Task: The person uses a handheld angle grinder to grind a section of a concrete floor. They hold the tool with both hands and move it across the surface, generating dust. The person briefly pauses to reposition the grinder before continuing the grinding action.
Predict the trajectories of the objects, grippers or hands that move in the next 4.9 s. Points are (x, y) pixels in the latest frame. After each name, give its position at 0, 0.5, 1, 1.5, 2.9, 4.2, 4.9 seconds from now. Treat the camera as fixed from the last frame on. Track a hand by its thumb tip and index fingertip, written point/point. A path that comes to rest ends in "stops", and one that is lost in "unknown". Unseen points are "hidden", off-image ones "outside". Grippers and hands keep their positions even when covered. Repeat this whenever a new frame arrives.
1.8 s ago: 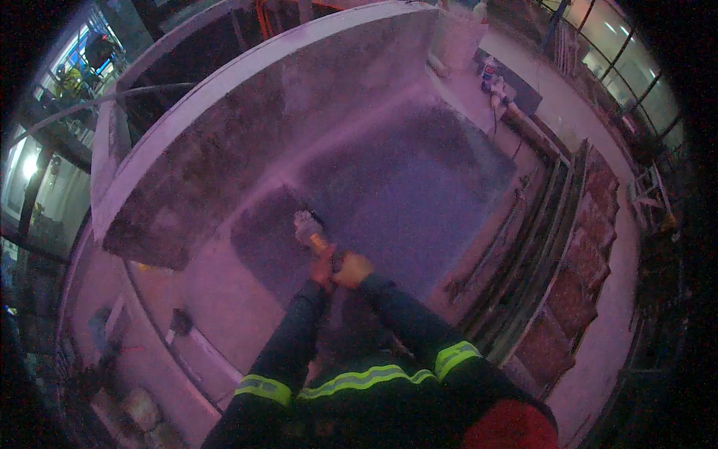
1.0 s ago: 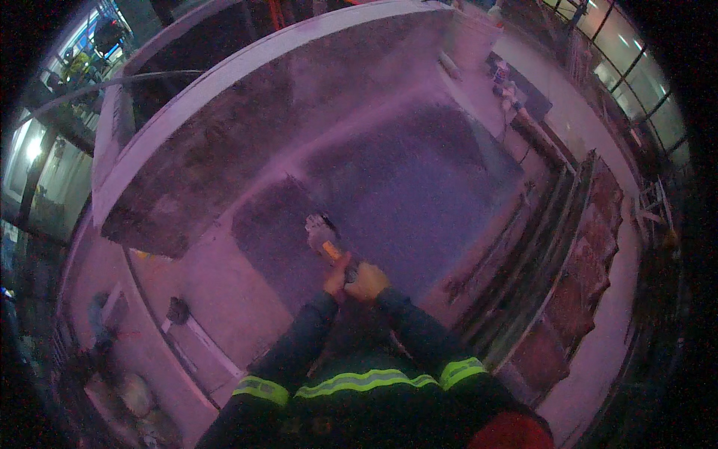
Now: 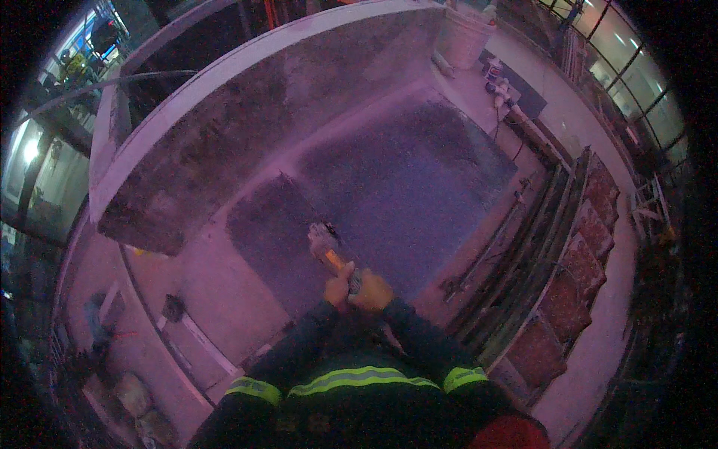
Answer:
grey and orange angle grinder: (331, 255) (320, 237) (314, 224) (327, 242) (320, 226) (314, 212) (341, 229)
left hand: (350, 265)/(355, 274) (339, 248)/(345, 252) (331, 233)/(332, 237) (346, 251)/(347, 255) (340, 238)/(337, 245) (331, 219)/(335, 225) (365, 238)/(361, 252)
right hand: (351, 298)/(361, 276) (341, 277)/(349, 263) (330, 262)/(340, 248) (346, 282)/(356, 266) (335, 264)/(342, 250) (332, 247)/(336, 238) (363, 270)/(373, 250)

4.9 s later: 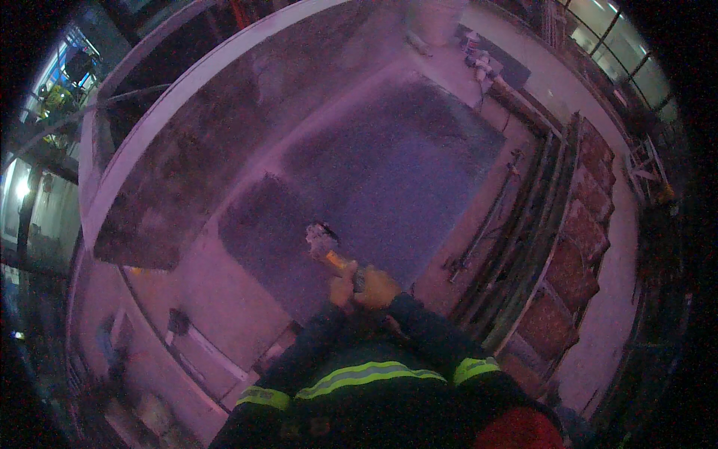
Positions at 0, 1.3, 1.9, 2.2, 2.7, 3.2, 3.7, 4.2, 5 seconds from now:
grey and orange angle grinder: (331, 256) (322, 246) (328, 250) (319, 239) (310, 232) (334, 258) (319, 244) (312, 236) (329, 253)
left hand: (356, 263)/(353, 276) (342, 252)/(349, 261) (351, 260)/(352, 268) (337, 247)/(342, 249) (325, 240)/(327, 239) (354, 267)/(358, 274) (337, 250)/(341, 253) (331, 241)/(333, 241) (352, 261)/(355, 270)
right hand: (355, 297)/(365, 275) (348, 286)/(358, 268) (356, 289)/(364, 270) (344, 278)/(353, 266) (333, 269)/(341, 257) (358, 299)/(370, 281) (343, 281)/(353, 269) (336, 276)/(343, 261) (352, 294)/(361, 276)

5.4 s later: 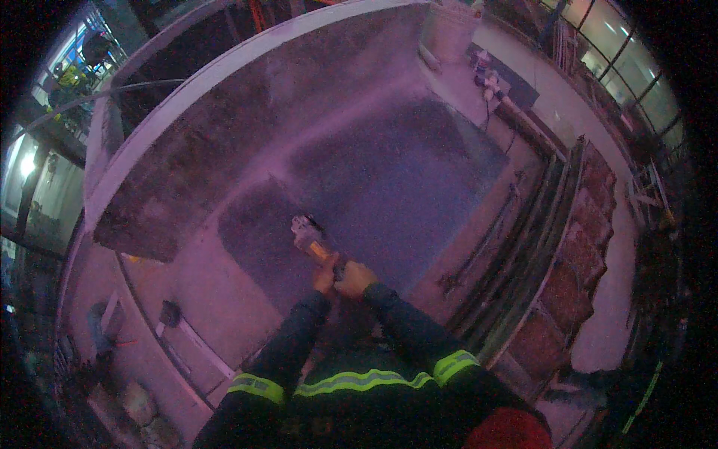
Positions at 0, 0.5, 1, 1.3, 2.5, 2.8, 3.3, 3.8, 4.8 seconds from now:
grey and orange angle grinder: (315, 247) (320, 243) (338, 260) (323, 249) (341, 281) (331, 260) (331, 259) (350, 280) (348, 261)
left hand: (335, 255)/(337, 257) (342, 251)/(340, 259) (362, 271)/(362, 278) (343, 258)/(347, 263) (363, 290)/(366, 297) (349, 271)/(354, 276) (349, 268)/(349, 269) (372, 291)/(370, 296) (368, 271)/(368, 271)
right hand: (338, 286)/(349, 272) (343, 283)/(349, 271) (356, 302)/(358, 285) (344, 287)/(344, 278) (365, 323)/(377, 302) (356, 301)/(365, 290) (352, 302)/(358, 287) (366, 323)/(382, 306) (364, 305)/(374, 289)

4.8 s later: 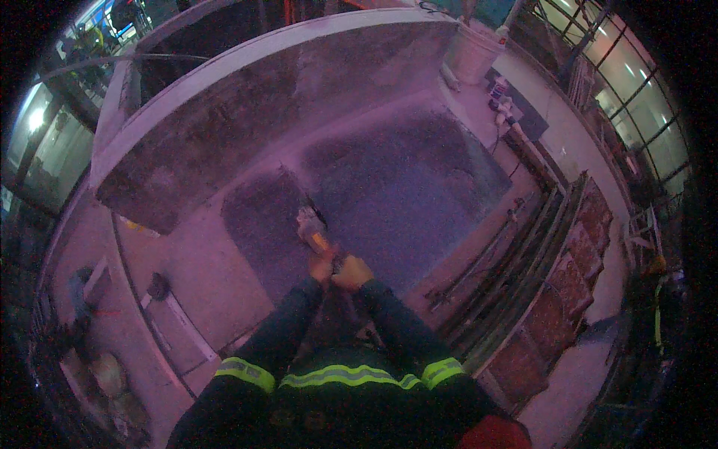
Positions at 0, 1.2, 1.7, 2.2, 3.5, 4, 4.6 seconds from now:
grey and orange angle grinder: (316, 237) (321, 208) (332, 205) (335, 190) (341, 222) (341, 207) (341, 205)
left hand: (335, 245)/(335, 247) (340, 222)/(342, 229) (353, 214)/(351, 224) (357, 199)/(357, 214) (360, 231)/(360, 244) (360, 216)/(366, 222) (362, 213)/(361, 225)
right hand: (331, 278)/(342, 265) (338, 246)/(346, 238) (351, 242)/(363, 230) (355, 228)/(367, 216) (358, 253)/(363, 244) (354, 237)/(361, 229) (359, 239)/(368, 226)

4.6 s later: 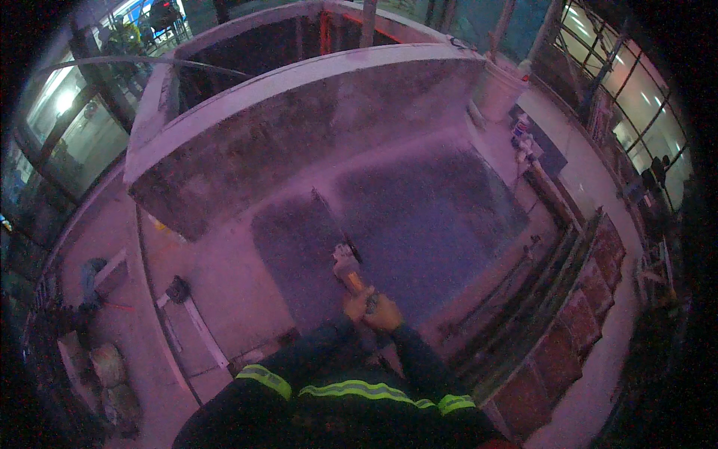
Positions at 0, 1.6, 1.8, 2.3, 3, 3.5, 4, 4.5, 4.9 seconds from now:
grey and orange angle grinder: (352, 277) (303, 315) (305, 299) (328, 256) (339, 262) (328, 262) (296, 287) (318, 308) (336, 304)
left hand: (371, 289)/(369, 297) (310, 326)/(323, 324) (302, 335)/(307, 328) (238, 342)/(238, 343) (213, 355)/(200, 345) (208, 349)/(198, 345) (269, 325)/(271, 321) (289, 306)/(319, 300) (310, 289)/(328, 285)
right hand: (364, 315)/(376, 301) (323, 359)/(321, 347) (322, 337)/(324, 329) (334, 296)/(343, 281) (342, 300)/(356, 279) (330, 304)/(337, 291) (305, 331)/(311, 321) (338, 353)/(349, 333) (351, 347)/(365, 329)

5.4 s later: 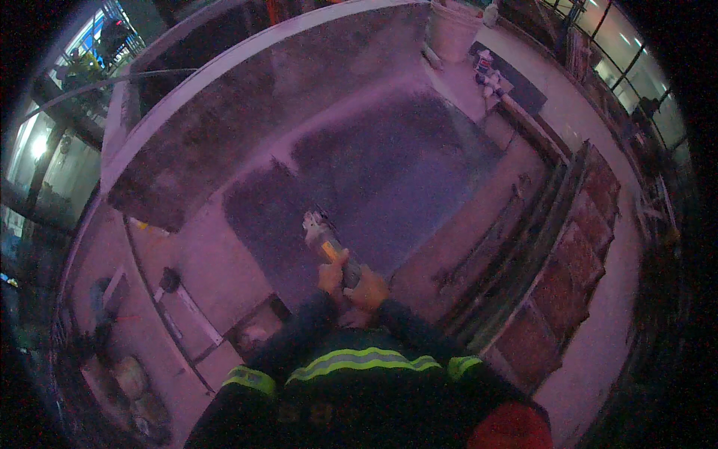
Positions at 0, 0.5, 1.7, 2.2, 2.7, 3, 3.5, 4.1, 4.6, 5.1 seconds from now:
grey and orange angle grinder: (328, 246) (329, 250) (325, 245) (319, 236) (330, 250) (316, 234) (316, 235) (329, 257) (327, 244) (325, 244)
left hand: (344, 251)/(342, 262) (343, 257)/(346, 262) (340, 251)/(343, 259) (335, 239)/(336, 249) (347, 256)/(341, 268) (331, 241)/(333, 253) (331, 241)/(335, 247) (345, 265)/(344, 266) (346, 252)/(342, 261) (346, 251)/(342, 261)
right hand: (346, 291)/(357, 271) (349, 294)/(361, 278) (339, 288)/(354, 270) (333, 278)/(349, 261) (346, 292)/(361, 274) (335, 273)/(349, 259) (331, 275)/(346, 264) (346, 301)/(363, 283) (343, 287)/(357, 272) (342, 285)/(357, 271)

